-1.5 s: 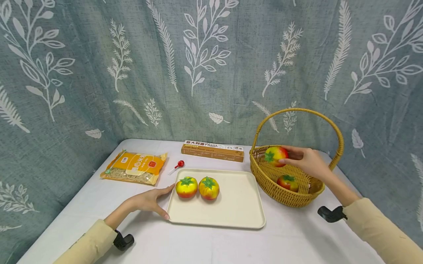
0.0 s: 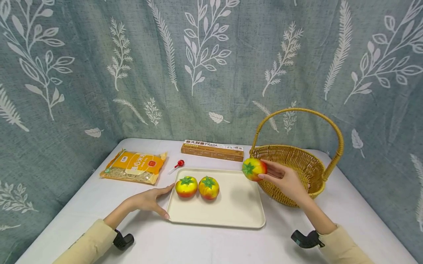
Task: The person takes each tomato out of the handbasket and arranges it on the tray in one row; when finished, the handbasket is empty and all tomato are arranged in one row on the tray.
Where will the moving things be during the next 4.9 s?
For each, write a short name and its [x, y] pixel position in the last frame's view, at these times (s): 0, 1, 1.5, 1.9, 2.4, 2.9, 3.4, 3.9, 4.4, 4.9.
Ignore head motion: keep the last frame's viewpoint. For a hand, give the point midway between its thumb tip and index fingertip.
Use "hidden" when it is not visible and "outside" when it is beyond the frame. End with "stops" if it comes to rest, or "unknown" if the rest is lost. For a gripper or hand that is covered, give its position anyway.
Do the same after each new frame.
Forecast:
yellow-red tomato with green stem: [254, 169] [240, 185] [238, 193] [240, 193] [243, 193] [242, 191] [233, 188] [230, 189] stops
right hand: [264, 167] [250, 181] [247, 186] [249, 185] [249, 187] [248, 186] [241, 185] [239, 185] stops

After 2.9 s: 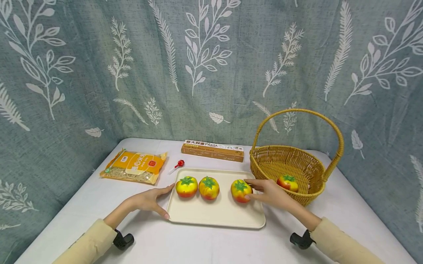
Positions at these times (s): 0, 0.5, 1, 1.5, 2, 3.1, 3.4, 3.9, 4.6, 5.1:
yellow-red tomato with green stem: [242, 191] [233, 189] [230, 189] stops
right hand: [248, 186] [242, 185] [239, 185] [238, 186] [237, 186] [253, 183] [261, 180] [271, 172] [277, 165] [286, 171]

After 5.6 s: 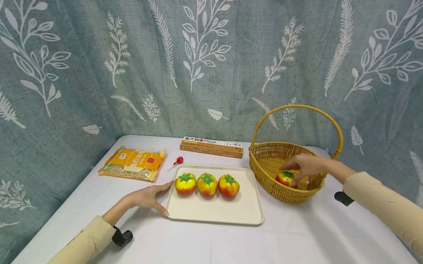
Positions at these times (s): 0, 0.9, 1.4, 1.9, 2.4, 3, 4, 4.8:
yellow-red tomato with green stem: [286, 180] [287, 179] [284, 174] [280, 168] [278, 163] [274, 164] [257, 175] [252, 188]
right hand: [287, 174] [287, 175] [286, 169] [285, 162] [284, 159] [279, 161] [262, 172] [257, 183]

